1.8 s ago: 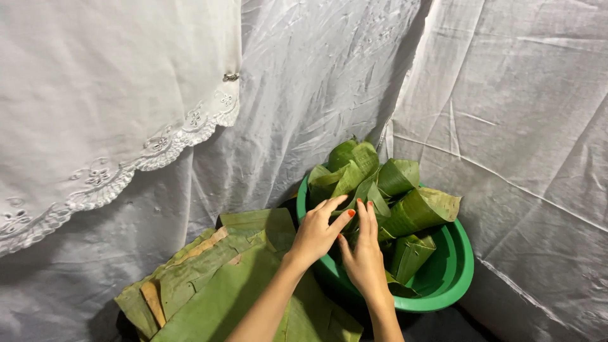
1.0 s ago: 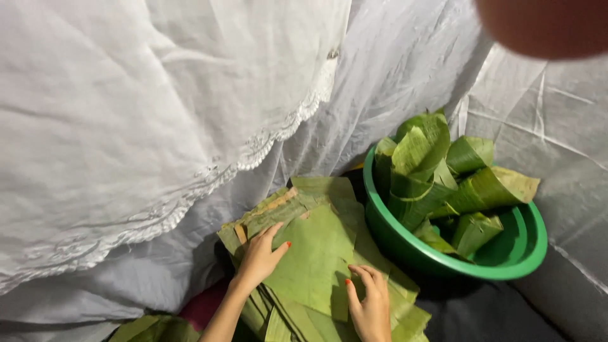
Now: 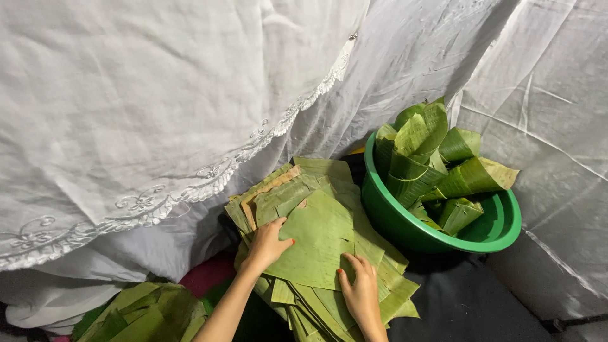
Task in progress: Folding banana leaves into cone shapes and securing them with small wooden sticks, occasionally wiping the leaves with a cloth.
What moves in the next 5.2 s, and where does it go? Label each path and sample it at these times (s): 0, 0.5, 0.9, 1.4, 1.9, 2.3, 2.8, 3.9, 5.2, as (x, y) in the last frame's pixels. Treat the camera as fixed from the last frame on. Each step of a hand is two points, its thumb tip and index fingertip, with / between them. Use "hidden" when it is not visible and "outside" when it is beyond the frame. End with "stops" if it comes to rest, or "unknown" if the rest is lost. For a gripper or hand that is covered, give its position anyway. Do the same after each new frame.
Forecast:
banana leaf piece with a brown spot and small tear: (312, 239) (313, 240) (315, 242) (325, 246) (395, 293) outside outside outside outside
left hand: (292, 240)/(283, 217) (295, 239)/(287, 226) (295, 236)/(288, 223) (296, 233)/(292, 234) (360, 268)/(351, 270) outside outside outside outside
right hand: (342, 271)/(344, 255) (342, 269)/(345, 254) (349, 269)/(346, 255) (360, 274)/(357, 260) (434, 329)/(429, 312) outside outside outside outside

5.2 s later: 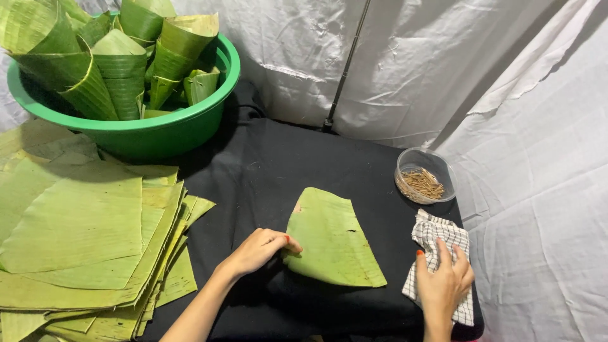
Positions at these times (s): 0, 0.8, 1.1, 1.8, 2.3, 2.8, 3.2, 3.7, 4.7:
banana leaf piece with a brown spot and small tear: (331, 241) (297, 256) (297, 256) (297, 256) (297, 256) (340, 259) (331, 253) (292, 233) (292, 233)
white checkered cloth: (440, 266) (314, 252) (334, 229) (327, 246) (411, 257) (407, 257) (408, 255) (328, 256) (344, 243)
left hand: (285, 239)/(302, 252) (290, 272)/(296, 222) (290, 271)/(289, 221) (291, 273)/(294, 219) (274, 285)/(306, 263) (301, 229)/(316, 224) (294, 214)/(273, 182) (301, 260)/(287, 226) (301, 261)/(289, 215)
right hand: (420, 256)/(437, 241) (292, 242)/(302, 215) (315, 217)/(326, 196) (306, 236)/(311, 212) (398, 249)/(408, 229) (397, 249)/(406, 228) (402, 249)/(410, 230) (305, 250)/(305, 226) (313, 240)/(320, 214)

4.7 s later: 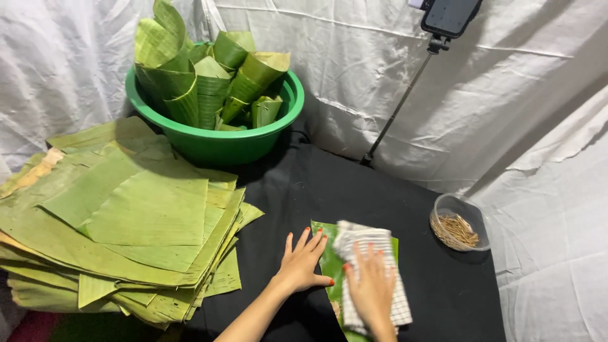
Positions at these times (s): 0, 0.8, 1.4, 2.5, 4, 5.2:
smaller banana leaf piece: (152, 211) (152, 211) (167, 200) (245, 198) (331, 259) (346, 265)
white checkered cloth: (372, 276) (385, 236) (385, 236) (385, 236) (370, 269) (432, 287)
left hand: (333, 284)/(325, 238) (149, 223)/(152, 208) (130, 211)/(113, 214) (198, 198)/(193, 191) (319, 279)/(324, 239) (299, 249)/(317, 244)
right hand: (346, 265)/(355, 242) (243, 228)/(237, 224) (204, 203)/(223, 187) (290, 196)/(296, 186) (400, 260)/(395, 256) (422, 278)/(422, 258)

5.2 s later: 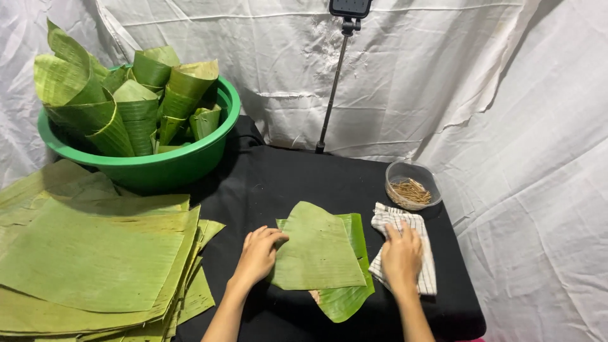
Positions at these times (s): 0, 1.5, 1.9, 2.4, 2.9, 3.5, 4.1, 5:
smaller banana leaf piece: (315, 251) (312, 253) (312, 253) (312, 253) (312, 253) (312, 253) (318, 255) (318, 269)
white checkered cloth: (404, 249) (402, 248) (395, 252) (381, 249) (342, 248) (366, 249) (424, 258) (424, 258)
left hand: (270, 248)/(287, 239) (288, 252)/(287, 228) (294, 263)/(288, 232) (297, 273)/(286, 231) (296, 277)/(286, 232) (297, 276)/(287, 231) (291, 246)/(273, 216) (289, 247)/(276, 230)
right hand: (389, 243)/(386, 225) (375, 248)/(390, 231) (403, 235)/(399, 218) (390, 236)/(396, 224) (325, 238)/(333, 217) (357, 245)/(361, 225) (356, 247)/(370, 234) (340, 253)/(360, 244)

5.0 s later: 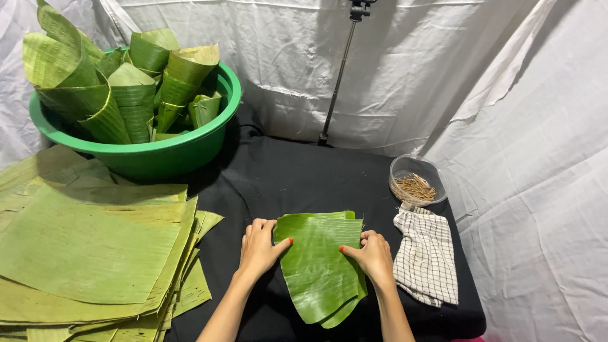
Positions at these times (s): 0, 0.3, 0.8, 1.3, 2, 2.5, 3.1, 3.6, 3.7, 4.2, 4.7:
banana leaf piece with a brown spot and small tear: (346, 302) (345, 303) (343, 305) (357, 226) (329, 240) (324, 239) (326, 241) (343, 220) (342, 217) (331, 228) (334, 227)
smaller banana leaf piece: (319, 266) (319, 267) (320, 264) hidden hidden (365, 274) (306, 199) (326, 274) (323, 273) (323, 278) (319, 279)
left hand: (289, 240)/(276, 223) (286, 235)/(287, 234) (286, 231)/(288, 233) (299, 217)/(299, 214) (278, 234)/(286, 223) (271, 234)/(283, 226) (281, 237)/(285, 226) (285, 250)/(290, 233) (283, 252)/(286, 233) (282, 253)/(289, 230) (275, 251)/(296, 243)
right hand: (341, 248)/(361, 239) (342, 247)/(364, 227) (348, 243)/(365, 248) (387, 221)/(395, 217) (364, 243)/(363, 235) (360, 244)/(361, 235) (362, 244)/(367, 228) (382, 235)/(388, 225) (387, 228)/(389, 223) (368, 234)/(372, 226) (371, 233)/(374, 224)

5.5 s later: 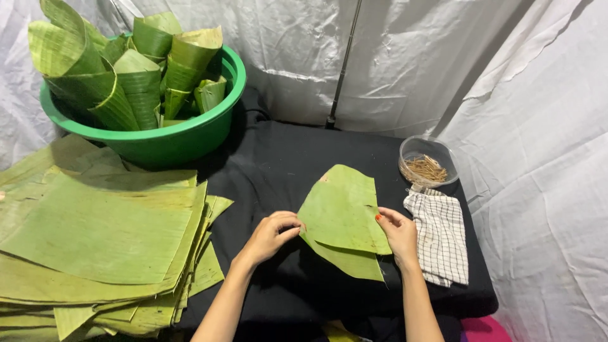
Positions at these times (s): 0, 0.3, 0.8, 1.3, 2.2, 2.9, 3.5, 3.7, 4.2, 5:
banana leaf piece with a brown spot and small tear: (344, 211) (342, 202) (343, 193) (341, 195) (345, 199) (344, 188) (341, 204) (337, 208) (340, 207) (350, 210)
smaller banana leaf piece: (348, 261) (332, 233) (335, 231) (335, 230) (348, 252) (333, 225) (317, 232) (328, 267) (332, 267) (331, 262)
left hand: (301, 232)/(305, 228) (297, 222)/(302, 224) (297, 218)/(290, 228) (292, 221)/(309, 223) (288, 239)/(299, 245) (297, 237)/(308, 224) (286, 232)/(291, 215) (280, 223)/(288, 219) (294, 230)/(295, 214) (309, 216)/(289, 219)
right hand: (376, 216)/(380, 208) (374, 217)/(377, 208) (374, 223)/(372, 210) (379, 222)/(376, 210) (377, 227)/(370, 223) (373, 230)/(367, 222) (372, 235)/(371, 220) (374, 231)/(376, 218) (380, 230)/(379, 218) (381, 232)/(377, 230)

